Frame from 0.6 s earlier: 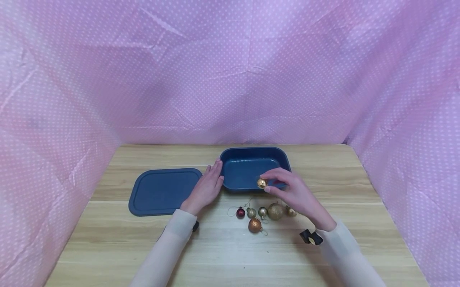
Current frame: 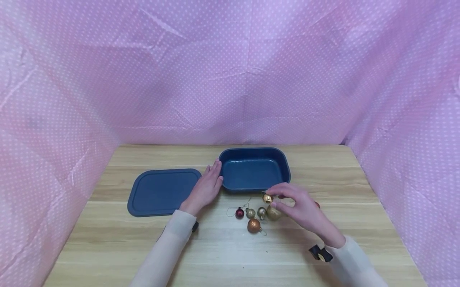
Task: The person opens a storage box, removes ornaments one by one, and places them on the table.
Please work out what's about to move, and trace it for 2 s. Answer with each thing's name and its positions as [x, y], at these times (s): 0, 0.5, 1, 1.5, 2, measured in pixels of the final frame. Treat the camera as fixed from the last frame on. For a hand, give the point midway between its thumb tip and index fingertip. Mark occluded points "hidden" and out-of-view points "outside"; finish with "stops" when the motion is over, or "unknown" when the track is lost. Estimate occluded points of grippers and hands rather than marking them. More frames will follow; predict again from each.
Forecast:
small shiny gold ball ornament: [267, 198] [269, 216] [270, 226] [269, 232] [271, 231]
right hand: [268, 201] [270, 219] [270, 229] [269, 234] [270, 234]

